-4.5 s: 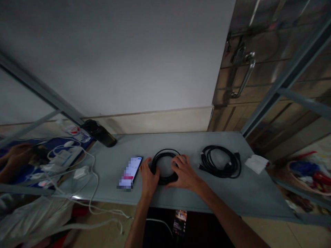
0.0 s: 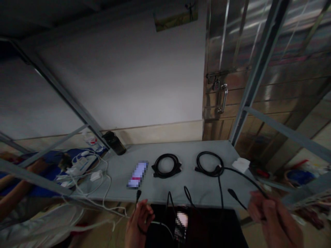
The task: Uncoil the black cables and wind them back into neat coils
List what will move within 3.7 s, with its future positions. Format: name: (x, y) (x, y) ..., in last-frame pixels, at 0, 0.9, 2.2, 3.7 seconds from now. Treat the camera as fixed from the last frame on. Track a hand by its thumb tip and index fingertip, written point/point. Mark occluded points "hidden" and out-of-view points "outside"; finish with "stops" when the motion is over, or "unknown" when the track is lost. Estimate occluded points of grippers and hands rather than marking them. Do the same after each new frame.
black cable: (207, 203) (180, 207) (168, 164) (167, 163)
left hand: (142, 203)/(145, 203) (174, 198)/(177, 197) (162, 159)/(157, 156) (172, 174)/(168, 172)
right hand: (255, 201)/(243, 198) (181, 229)/(175, 216) (182, 168)/(174, 167) (194, 172)/(193, 166)

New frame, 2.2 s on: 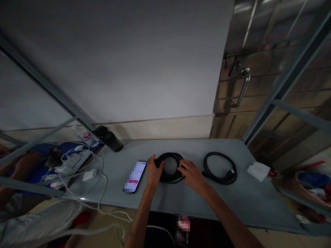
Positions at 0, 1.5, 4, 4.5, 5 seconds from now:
black cable: (220, 168) (219, 169) (189, 211) (187, 219) (198, 231)
left hand: (162, 161)/(157, 156) (174, 180)/(170, 176) (155, 212)/(158, 204) (173, 226)/(182, 222) (185, 232)/(186, 232)
right hand: (186, 172)/(177, 171) (201, 179)/(200, 170) outside outside/(188, 247) unknown

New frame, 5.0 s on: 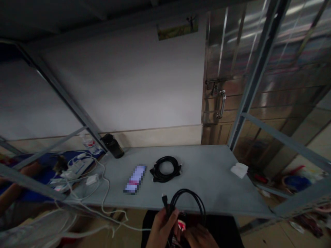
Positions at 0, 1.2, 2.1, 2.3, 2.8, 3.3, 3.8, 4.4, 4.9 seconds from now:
black cable: (166, 169) (171, 170) (199, 171) stops
black cable: (166, 168) (171, 169) (199, 170) stops
black cable: (186, 208) (171, 168) (199, 169) stops
left hand: (177, 209)/(178, 215) (165, 172)/(160, 162) (155, 183)/(155, 178) (155, 184)/(154, 181) stops

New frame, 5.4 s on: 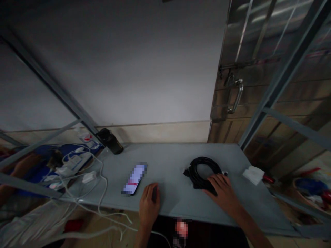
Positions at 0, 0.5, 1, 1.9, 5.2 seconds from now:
black cable: (205, 174) (205, 163) stops
black cable: (205, 172) (205, 162) stops
black cable: (205, 171) (206, 161) (208, 148) (192, 205) (190, 174)
left hand: (157, 189)/(158, 185) (157, 190)/(159, 186) (157, 191)/(160, 186) (171, 219)/(169, 206) (147, 153)/(143, 157)
right hand: (204, 188)/(206, 180) (202, 174)/(203, 168) (212, 150)/(211, 153) (203, 230)/(198, 214) unknown

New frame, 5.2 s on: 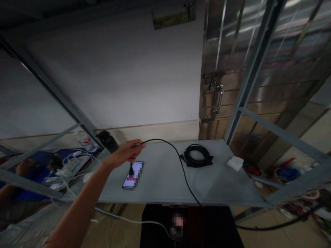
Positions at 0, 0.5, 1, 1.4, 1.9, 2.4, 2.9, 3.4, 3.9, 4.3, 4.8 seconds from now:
black cable: (181, 162) (206, 196) (198, 194) (191, 198) (193, 197) (189, 191) (187, 188) (180, 196) (168, 204) (170, 204) (172, 201)
left hand: (146, 146)/(142, 150) (191, 217)/(192, 220) (165, 183)/(168, 196) (170, 192)/(173, 192) (172, 195)/(172, 194) (175, 201)/(169, 187) (177, 206)/(171, 191) (180, 215)/(180, 211) (172, 220)/(171, 213) (162, 204)/(166, 200) (172, 201)/(173, 203)

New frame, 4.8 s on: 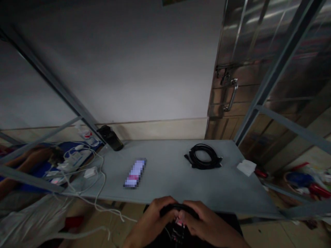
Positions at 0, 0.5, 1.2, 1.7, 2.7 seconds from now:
black cable: (204, 156) (204, 156) (204, 156) (204, 156) (215, 138)
black cable: (177, 210) (176, 183) (167, 172) stops
left hand: (178, 212)/(179, 212) (174, 197)/(176, 192) (163, 186)/(162, 176) (160, 183)/(157, 174) (156, 182)/(155, 175)
right hand: (180, 211)/(176, 207) (185, 199)/(182, 201) (193, 170)/(192, 162) (203, 166)/(204, 164) (212, 140)/(213, 146)

